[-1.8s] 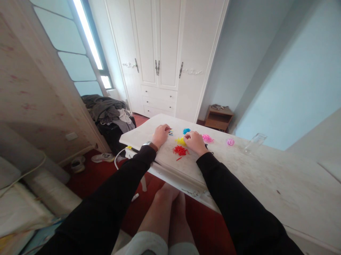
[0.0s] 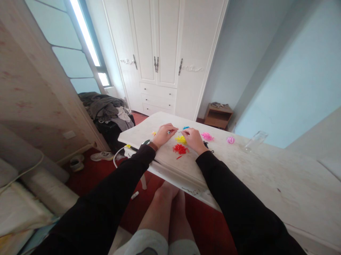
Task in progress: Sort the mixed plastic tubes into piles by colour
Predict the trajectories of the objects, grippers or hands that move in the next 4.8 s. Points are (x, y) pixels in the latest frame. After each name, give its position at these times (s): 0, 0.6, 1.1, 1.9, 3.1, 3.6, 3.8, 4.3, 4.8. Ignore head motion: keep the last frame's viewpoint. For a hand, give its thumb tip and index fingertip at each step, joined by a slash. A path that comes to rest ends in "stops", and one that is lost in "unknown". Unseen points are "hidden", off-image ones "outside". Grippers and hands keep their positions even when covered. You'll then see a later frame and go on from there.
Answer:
black plastic tube: (180, 132) (179, 132) (181, 128) (179, 131) (207, 135) hidden hidden hidden hidden
right hand: (182, 132)/(181, 136) (181, 133)/(180, 138) (192, 126)/(190, 130) (186, 130)/(185, 133) (207, 138)/(209, 141) (202, 142)/(202, 145) (202, 138)/(202, 142) (198, 133)/(199, 137) (181, 135)/(180, 137)

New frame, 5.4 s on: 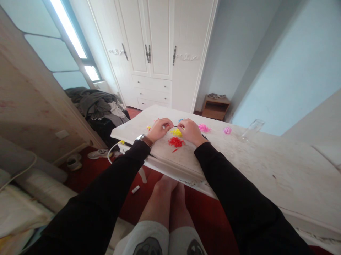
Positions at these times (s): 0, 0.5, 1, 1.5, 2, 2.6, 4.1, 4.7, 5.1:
black plastic tube: (176, 126) (178, 120) (175, 124) (176, 124) (176, 124) (181, 118) (180, 120) (213, 130) (212, 136)
left hand: (172, 126)/(172, 128) (165, 124)/(168, 125) (169, 124)/(171, 126) (171, 124)/(172, 125) (172, 125)/(173, 122) (169, 123)/(169, 126) (170, 121)/(171, 123) (172, 124)/(172, 123) (172, 124)/(173, 124)
right hand: (178, 127)/(178, 130) (190, 119)/(188, 122) (180, 124)/(178, 125) (180, 124)/(179, 127) (179, 124)/(178, 128) (193, 116)/(190, 119) (182, 122)/(181, 125) (210, 131)/(211, 132) (210, 139)/(211, 138)

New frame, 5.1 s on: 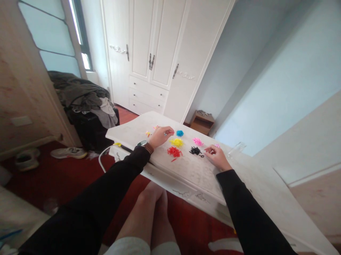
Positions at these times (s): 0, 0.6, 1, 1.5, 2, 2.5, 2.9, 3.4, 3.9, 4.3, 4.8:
pinkish-red plastic tube: hidden hidden hidden (176, 137) (177, 136) (178, 136) (177, 136) (177, 136) (177, 136) (183, 132) (178, 135)
right hand: (204, 153)/(205, 152) (201, 145)/(200, 145) (176, 138)/(175, 138) (174, 139)/(175, 137) (179, 136)/(177, 138) (180, 135)/(178, 137) (178, 136)/(177, 138) (178, 137)/(178, 139) (179, 137)/(179, 141) (193, 131)/(192, 135) (179, 135)/(178, 139)

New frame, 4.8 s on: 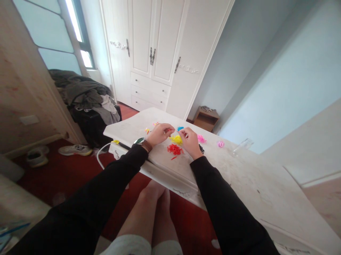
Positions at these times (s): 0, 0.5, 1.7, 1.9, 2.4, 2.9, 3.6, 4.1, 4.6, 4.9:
pinkish-red plastic tube: (178, 132) (176, 132) (195, 131) (210, 142) (197, 141) hidden hidden hidden hidden hidden
right hand: (179, 132)/(179, 136) (181, 133)/(181, 136) (197, 134)/(196, 134) (210, 142)/(210, 144) (197, 142)/(196, 143) (176, 133)/(175, 134) (176, 135)/(174, 137) (179, 134)/(177, 136) stops

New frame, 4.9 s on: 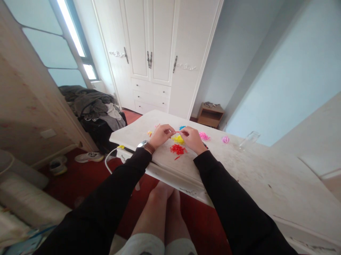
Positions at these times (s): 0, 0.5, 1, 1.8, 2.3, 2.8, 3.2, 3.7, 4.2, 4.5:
red plastic tube: (178, 132) (178, 131) (186, 126) (179, 132) (178, 132) (179, 144) (174, 146) hidden hidden hidden
left hand: (176, 132)/(175, 134) (177, 131)/(174, 135) (171, 131)/(171, 135) (173, 133)/(173, 136) (174, 132)/(173, 135) (172, 132)/(172, 136) (172, 133)/(172, 136) (173, 133)/(172, 137) (160, 124)/(163, 126) (163, 132)/(164, 130)
right hand: (181, 133)/(179, 136) (181, 133)/(181, 137) (196, 125)/(196, 130) (187, 129)/(187, 133) (181, 132)/(182, 135) (180, 146)/(178, 146) (176, 146)/(173, 148) (176, 144)/(174, 147) (176, 138)/(179, 145) (180, 132)/(181, 138)

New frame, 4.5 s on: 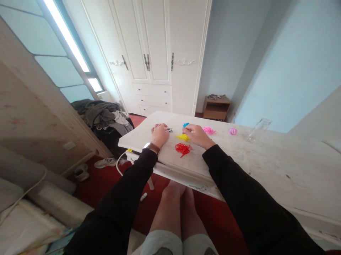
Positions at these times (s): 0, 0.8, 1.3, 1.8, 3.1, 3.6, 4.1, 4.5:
pink plastic tube: hidden hidden hidden (180, 130) (182, 130) (184, 128) (212, 125) (213, 128)
left hand: (166, 131)/(168, 129) (171, 127)/(172, 126) (178, 130)/(177, 131) (180, 131)/(176, 132) (174, 132)/(175, 133) (175, 131)/(176, 132) (178, 130)/(178, 130) (179, 131)/(179, 130)
right hand: (183, 129)/(184, 136) (184, 132)/(184, 136) (182, 133)/(180, 131) (181, 131)/(181, 134) (185, 129)/(184, 133) (185, 129)/(183, 133) (214, 126)/(212, 126) (216, 129)/(215, 129)

